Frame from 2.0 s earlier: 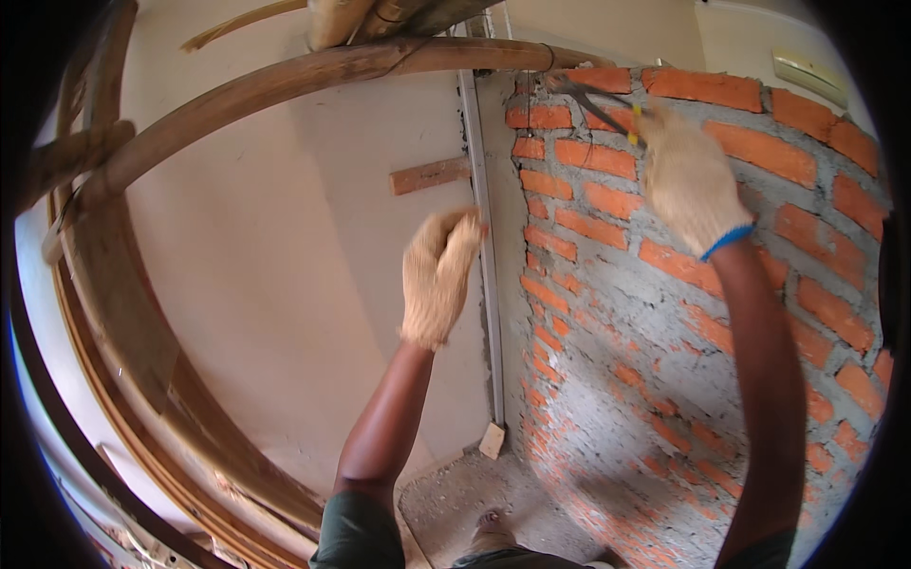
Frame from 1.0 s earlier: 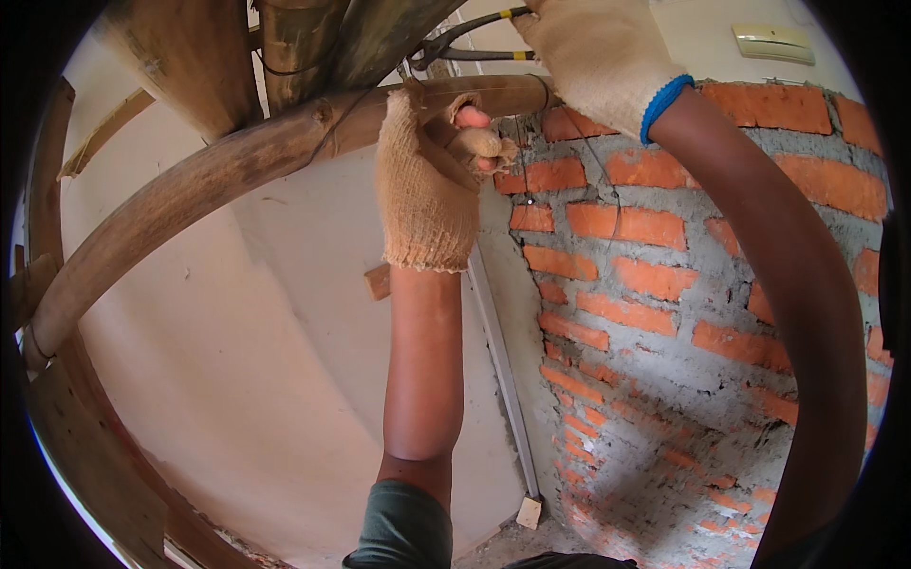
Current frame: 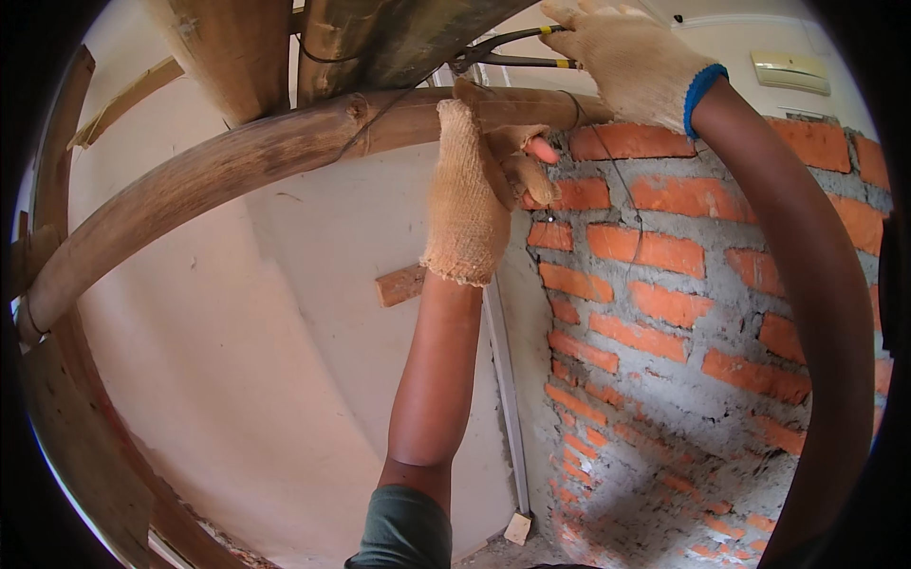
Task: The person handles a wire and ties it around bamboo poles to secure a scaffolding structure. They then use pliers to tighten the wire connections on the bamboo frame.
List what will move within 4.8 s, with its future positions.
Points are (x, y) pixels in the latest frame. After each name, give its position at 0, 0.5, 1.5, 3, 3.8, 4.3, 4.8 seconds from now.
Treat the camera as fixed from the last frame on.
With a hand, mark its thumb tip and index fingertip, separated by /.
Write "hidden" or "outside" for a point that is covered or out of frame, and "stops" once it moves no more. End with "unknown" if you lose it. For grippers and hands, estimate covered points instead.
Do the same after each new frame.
black pincer pliers with yellow bands: (535, 47) (619, 54) (423, 378) (511, 303) (634, 116) (558, 327) (643, 546)
thin dark tie wire: (444, 68) (451, 66) (419, 84) (455, 66) (455, 66) hidden hidden
left hand: (445, 99)/(534, 123) (460, 99)/(497, 107) (372, 371)/(408, 342) (418, 263)/(493, 222) (499, 174)/(536, 151) (527, 301)/(558, 284) (617, 535)/(623, 521)
right hand: (593, 60)/(569, 38) (647, 81)/(646, 79) (459, 82)/(473, 56) (501, 77)/(522, 82) (721, 165)/(672, 105) (608, 382)/(613, 355) outside/(649, 566)

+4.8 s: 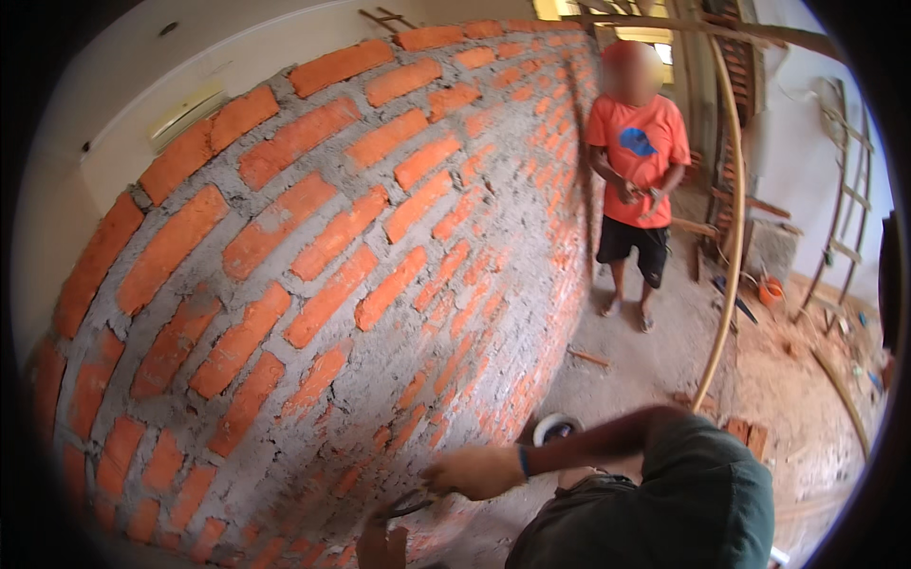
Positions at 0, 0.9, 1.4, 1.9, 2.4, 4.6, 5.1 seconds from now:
black pincer pliers with yellow bands: (413, 502) (569, 477) (538, 466) (541, 516) (520, 537) (602, 384) (591, 403)
left hand: (396, 528)/(385, 520) (431, 521)/(428, 511) (441, 512)/(437, 503) (453, 566)/(455, 560) (469, 568)/(487, 541) unknown
right hand: (458, 491)/(437, 492) (601, 465)/(586, 472) (571, 458)/(555, 463) (571, 498)/(562, 503) (539, 538)/(538, 540) (615, 400)/(605, 401) (602, 412)/(592, 412)

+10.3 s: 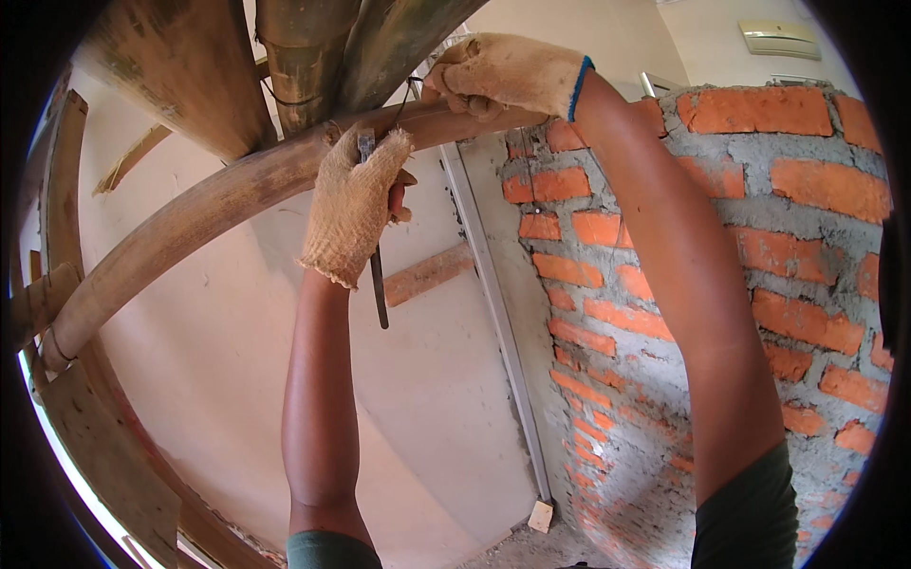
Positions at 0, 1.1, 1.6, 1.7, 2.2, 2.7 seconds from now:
left hand: (405, 133)/(404, 146) (404, 128)/(402, 156) (417, 108)/(413, 133) (419, 114)/(411, 138) (415, 121)/(412, 142) (405, 108)/(409, 134)
right hand: (445, 84)/(448, 98) (427, 85)/(418, 96) (438, 97)/(420, 84) (454, 94)/(416, 82) (423, 87)/(423, 99) (480, 127)/(470, 131)

